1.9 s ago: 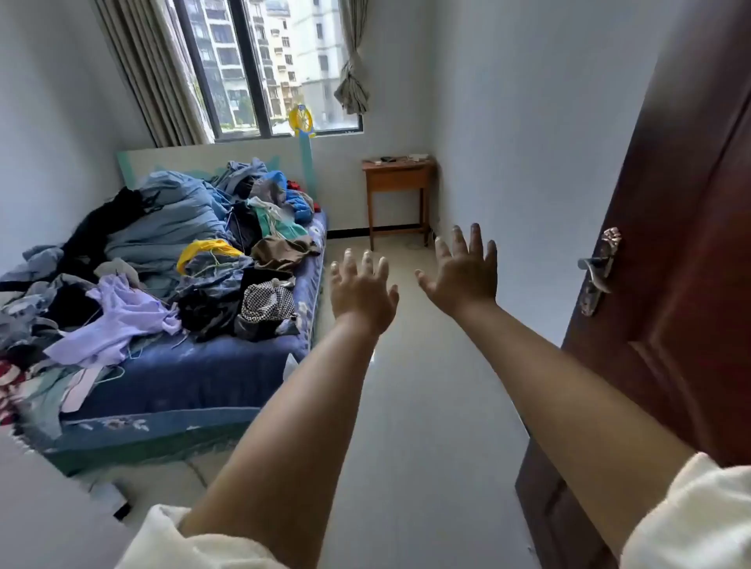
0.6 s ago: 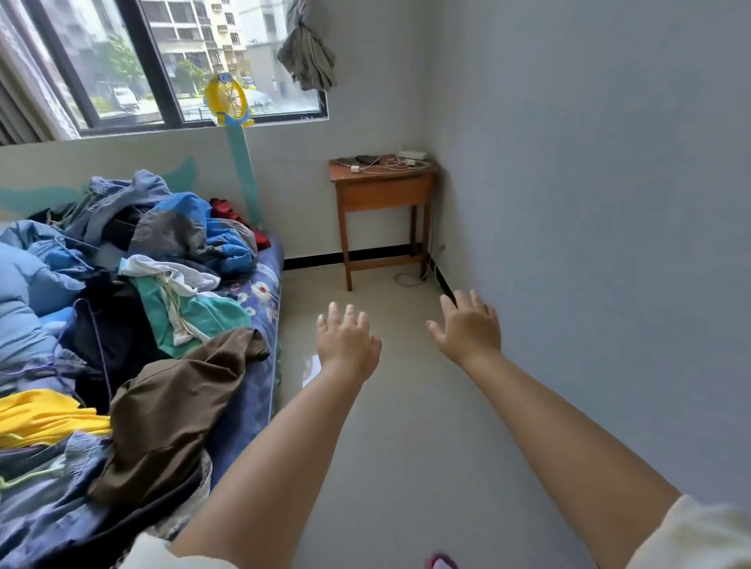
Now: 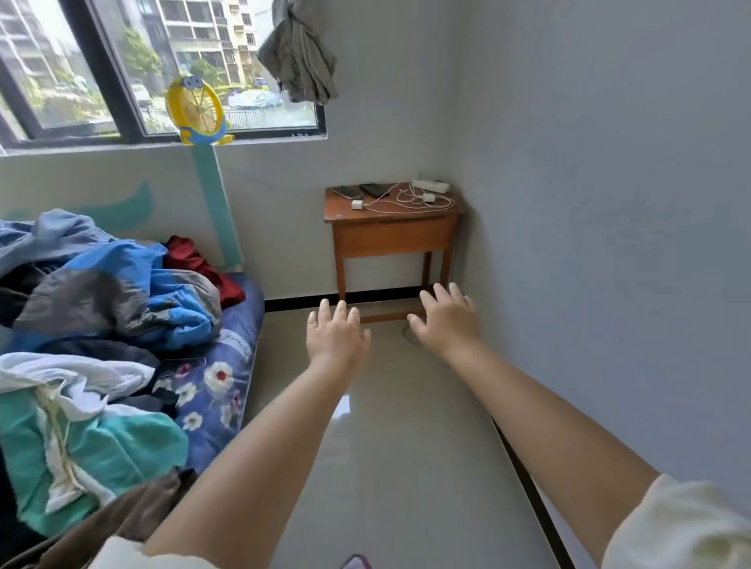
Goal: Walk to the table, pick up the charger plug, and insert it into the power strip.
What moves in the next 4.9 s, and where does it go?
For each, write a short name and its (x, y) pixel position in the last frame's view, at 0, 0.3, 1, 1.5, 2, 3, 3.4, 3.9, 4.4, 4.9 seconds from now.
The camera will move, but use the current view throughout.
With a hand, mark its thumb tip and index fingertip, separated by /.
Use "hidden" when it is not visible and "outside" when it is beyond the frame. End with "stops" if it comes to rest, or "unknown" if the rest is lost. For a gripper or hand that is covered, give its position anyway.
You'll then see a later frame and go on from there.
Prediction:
small white charger plug: (428, 197) (428, 197) (428, 197) (428, 197) (426, 201) (431, 194) (431, 174) (425, 177) stops
left hand: (366, 325)/(352, 301) (359, 234)/(351, 221) (378, 186)/(374, 181) (390, 182)/(387, 179) (407, 187)/(408, 186) (404, 191)/(404, 188) (406, 186)/(404, 183) (403, 190)/(400, 188) stops
right hand: (410, 313)/(423, 290) (396, 233)/(406, 221) (412, 189)/(418, 183) (418, 192)/(422, 188) (419, 205)/(420, 199) (428, 194)/(429, 189) (429, 166)/(430, 168) stops

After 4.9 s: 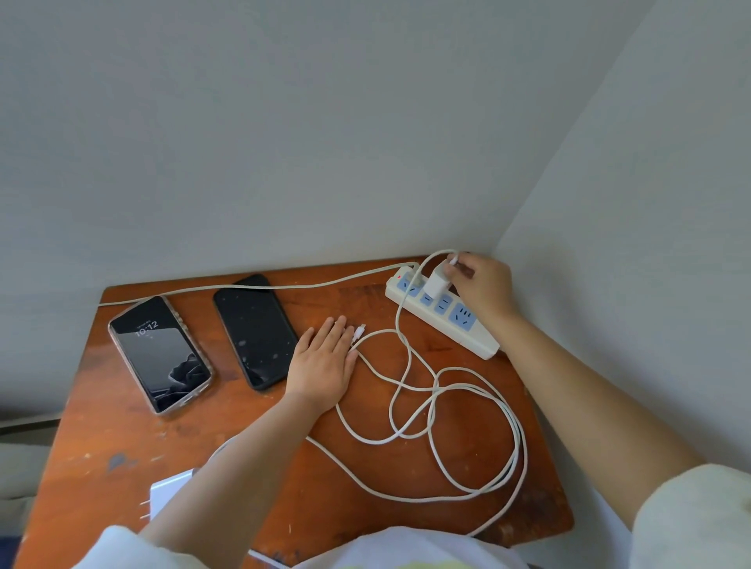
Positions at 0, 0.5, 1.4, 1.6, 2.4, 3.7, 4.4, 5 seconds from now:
right hand: (449, 262)/(450, 272) (440, 271)/(441, 262) (450, 256)/(448, 263) (446, 257)/(446, 268) (433, 274)/(438, 267) (432, 271)/(441, 271) (437, 267)/(445, 271) (437, 265)/(445, 271)

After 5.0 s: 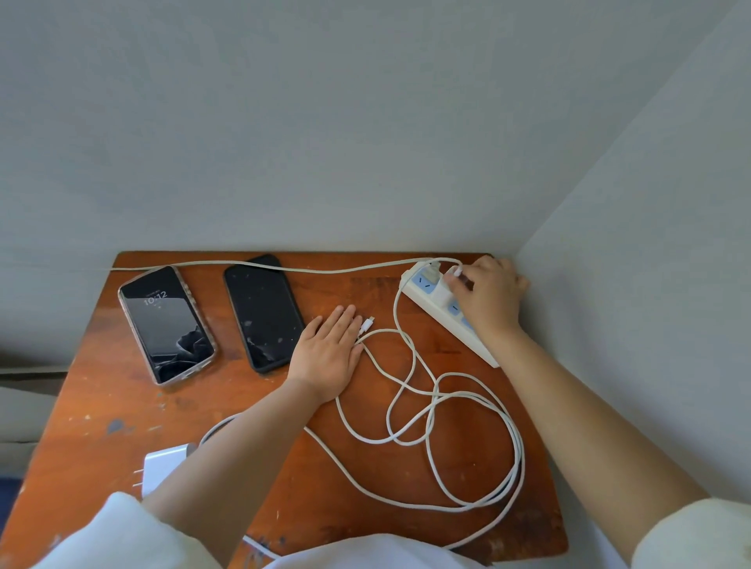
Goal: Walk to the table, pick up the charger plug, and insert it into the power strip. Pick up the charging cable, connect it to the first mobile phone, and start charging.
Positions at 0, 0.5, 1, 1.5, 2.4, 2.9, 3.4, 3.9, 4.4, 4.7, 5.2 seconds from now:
thick white charging cable: (429, 408) (429, 409) (370, 469) stops
thin white charging cable: (408, 506) (408, 506) (408, 506) (408, 506) (398, 395) (367, 426) (323, 425) (358, 374) (354, 338) (354, 355) (365, 372)
left hand: (364, 338)/(361, 306) (365, 338)/(362, 306) (366, 337)/(362, 305) (365, 337)/(362, 306) (276, 434)/(278, 363) (263, 413)/(263, 365) (209, 402)/(217, 356) (196, 373)/(217, 330) (192, 376)/(215, 330) (197, 373)/(215, 329) (197, 373)/(214, 329)
right hand: (456, 265)/(463, 272) (454, 272)/(461, 274) (435, 292)/(456, 267) (438, 285)/(456, 268) (400, 427)/(398, 416) (370, 414)/(368, 412) (320, 407)/(327, 389) (362, 365)/(363, 355) (360, 332)/(364, 321) (361, 349)/(365, 339) (369, 366)/(375, 342)

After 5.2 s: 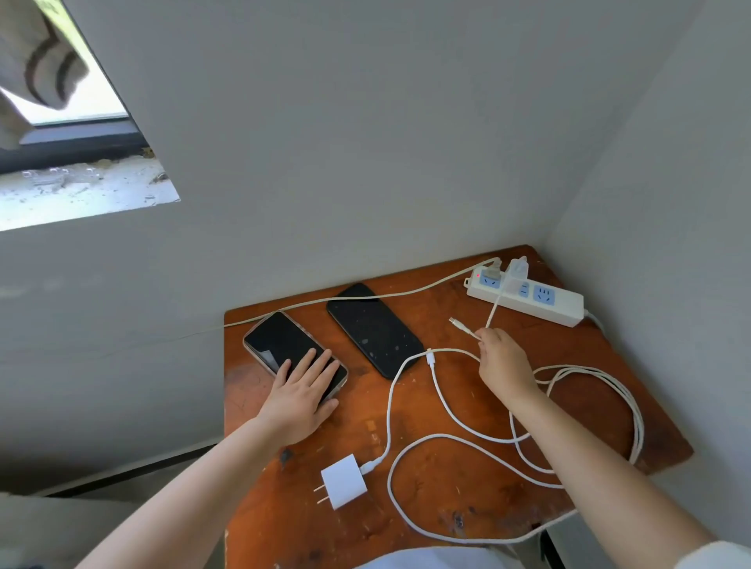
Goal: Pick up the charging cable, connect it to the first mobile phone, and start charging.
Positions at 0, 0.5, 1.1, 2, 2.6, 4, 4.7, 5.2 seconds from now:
smartphone in clear case: (293, 354) (293, 354) (293, 354) (294, 367) (304, 398) (305, 407) (303, 386) (308, 361)
thick white charging cable: (499, 440) (499, 440) (499, 440) (507, 409) (485, 421) (479, 426) (486, 424) (501, 398)
left hand: (340, 392)/(338, 353) (340, 394)/(338, 352) (351, 386)/(343, 347) (315, 410)/(336, 346) (340, 429)/(337, 355) (349, 436)/(352, 363) (332, 423)/(354, 360) (313, 402)/(357, 358)
right hand: (481, 348)/(477, 329) (481, 343)/(480, 327) (493, 336)/(494, 331) (397, 368)/(389, 354) (380, 424)/(378, 414) (377, 422)/(375, 415) (394, 431)/(392, 417) (404, 399)/(414, 365)

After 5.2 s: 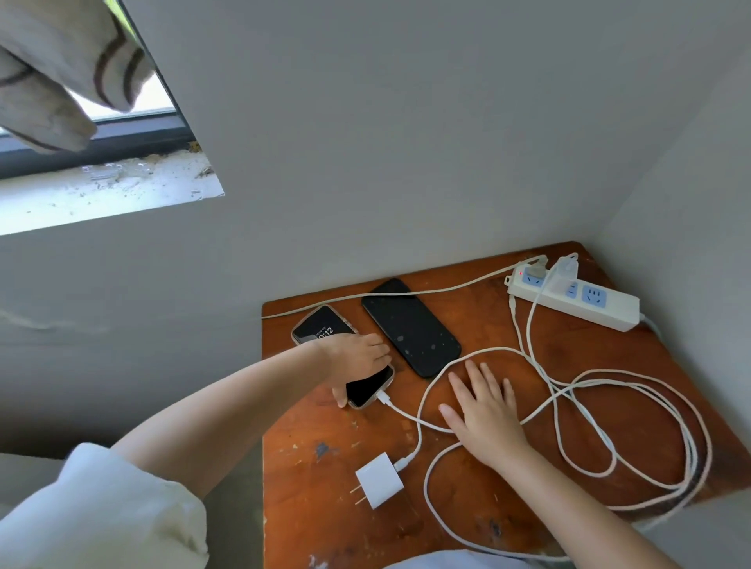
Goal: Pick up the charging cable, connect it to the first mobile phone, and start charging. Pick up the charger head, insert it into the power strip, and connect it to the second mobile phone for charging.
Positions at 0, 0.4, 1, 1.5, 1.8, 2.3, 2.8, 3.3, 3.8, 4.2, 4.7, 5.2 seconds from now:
large square white charger plug: (379, 480) (379, 480) (379, 480) (379, 480) (379, 480) (379, 480) (379, 480) (379, 480) (379, 480) (379, 480) (455, 440) (474, 417)
thick white charging cable: (546, 402) (546, 402) (546, 402) (546, 402) (546, 402) (546, 402) (546, 402) (546, 402) (546, 402) (448, 426) (478, 425) (557, 391)
thin white charging cable: (524, 354) (524, 354) (524, 354) (524, 354) (524, 354) (524, 354) (524, 354) (524, 354) (524, 354) (509, 347) (515, 376) (545, 376)
left hand: (348, 398)/(391, 355) (379, 397)/(384, 342) (347, 427)/(313, 378) (344, 421)/(311, 377) (345, 420)/(312, 376) (340, 419)/(311, 376) (339, 418)/(310, 374) (338, 417)/(309, 375) (338, 420)/(317, 377) (408, 413)/(415, 400) (407, 422)/(410, 418) (418, 446)/(418, 397)
right hand: (440, 399)/(450, 365) (440, 404)/(448, 368) (442, 405)/(450, 370) (444, 404)/(451, 371) (444, 402)/(451, 371) (445, 404)/(452, 371) (444, 404)/(451, 371) (444, 403)/(451, 372) (444, 428)/(430, 396) (458, 426)/(456, 425) (519, 376)/(509, 373) (471, 433)/(455, 384)

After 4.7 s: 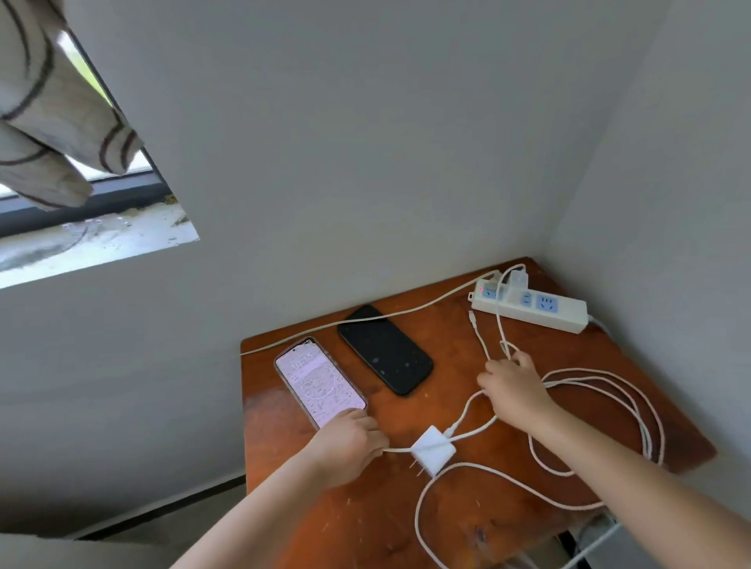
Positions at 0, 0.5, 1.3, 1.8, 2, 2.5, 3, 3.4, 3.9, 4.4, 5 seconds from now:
large square white charger plug: (433, 451) (448, 425) (592, 302) (567, 294) (560, 289) (549, 285) (548, 289) (545, 290) (545, 289) (546, 291) (562, 288)
thick white charging cable: (458, 438) (527, 395) stops
thin white charging cable: (488, 387) (513, 383) (519, 381) (515, 384) (515, 383) (511, 378) (509, 378) (510, 381) (509, 380) (509, 378) (511, 371)
left hand: (386, 439)/(390, 436) (399, 462)/(396, 414) (481, 411)/(469, 370) (479, 408)/(467, 368) (478, 406)/(466, 366) (478, 404)/(467, 366) (477, 404)/(466, 366) (477, 404)/(465, 366) (476, 403)/(465, 365) (477, 406)/(465, 368) (392, 376)/(417, 342)
right hand: (488, 383)/(479, 382) (448, 443)/(429, 398) (591, 307)/(595, 292) (553, 275)/(577, 293) (539, 276)/(570, 286) (538, 290)/(542, 281) (568, 318)/(560, 292) (564, 308)/(556, 285) (557, 315)/(546, 282) (555, 304)/(544, 278) (500, 313)/(493, 308)

